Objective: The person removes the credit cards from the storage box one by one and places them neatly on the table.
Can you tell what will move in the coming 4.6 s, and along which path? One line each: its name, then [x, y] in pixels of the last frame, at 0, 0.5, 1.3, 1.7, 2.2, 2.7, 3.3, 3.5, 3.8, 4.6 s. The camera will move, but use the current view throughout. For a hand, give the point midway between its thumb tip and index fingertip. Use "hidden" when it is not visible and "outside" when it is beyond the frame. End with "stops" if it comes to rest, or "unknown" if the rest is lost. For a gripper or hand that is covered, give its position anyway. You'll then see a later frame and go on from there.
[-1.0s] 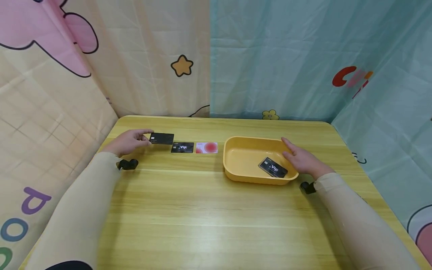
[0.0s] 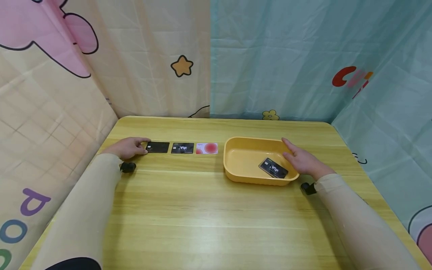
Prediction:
left hand: [146, 146] [146, 147] [146, 147] [147, 148] [146, 148] [146, 146] [174, 129] [191, 129] [222, 130] [267, 146]

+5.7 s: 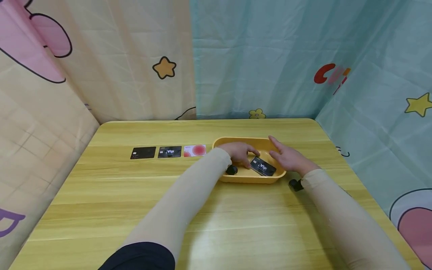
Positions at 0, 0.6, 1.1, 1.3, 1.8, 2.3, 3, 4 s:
black VIP card: [263, 167] [263, 167] [264, 166] [264, 165] [264, 165] [263, 163] [256, 154] [234, 137]
left hand: [255, 163] [254, 163] [255, 161] [255, 160] [256, 159] [255, 157] [248, 148] [224, 133]

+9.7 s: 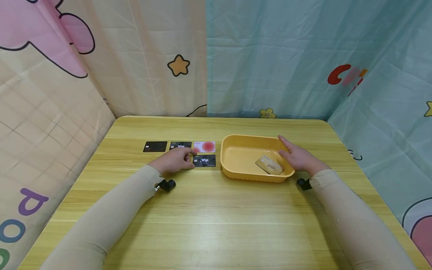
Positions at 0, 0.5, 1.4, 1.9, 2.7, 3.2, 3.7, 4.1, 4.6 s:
left hand: [194, 161] [196, 148] [251, 141] [262, 149] [260, 160] [261, 160] stops

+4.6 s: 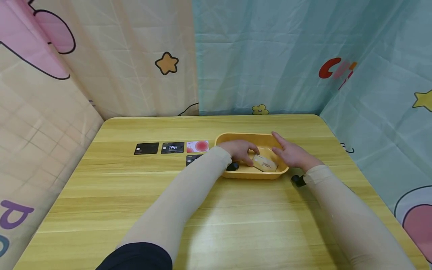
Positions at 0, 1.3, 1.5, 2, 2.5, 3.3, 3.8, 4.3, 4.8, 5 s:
gold card: [265, 164] [266, 161] [266, 161] [266, 160] [263, 157] [248, 142] [219, 141] [188, 150] [171, 157] [169, 160]
left hand: [255, 161] [257, 157] [257, 157] [258, 156] [255, 153] [238, 140] [207, 140] [176, 149] [158, 155] [157, 158]

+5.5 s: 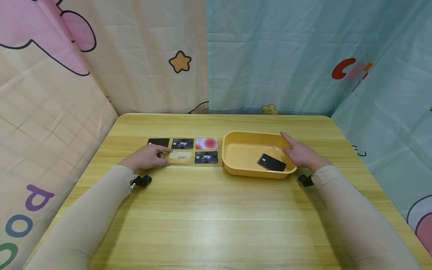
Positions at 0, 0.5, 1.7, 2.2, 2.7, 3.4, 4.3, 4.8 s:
left hand: [169, 159] [169, 159] [170, 159] [170, 159] [170, 159] [173, 152] [249, 135] [264, 141]

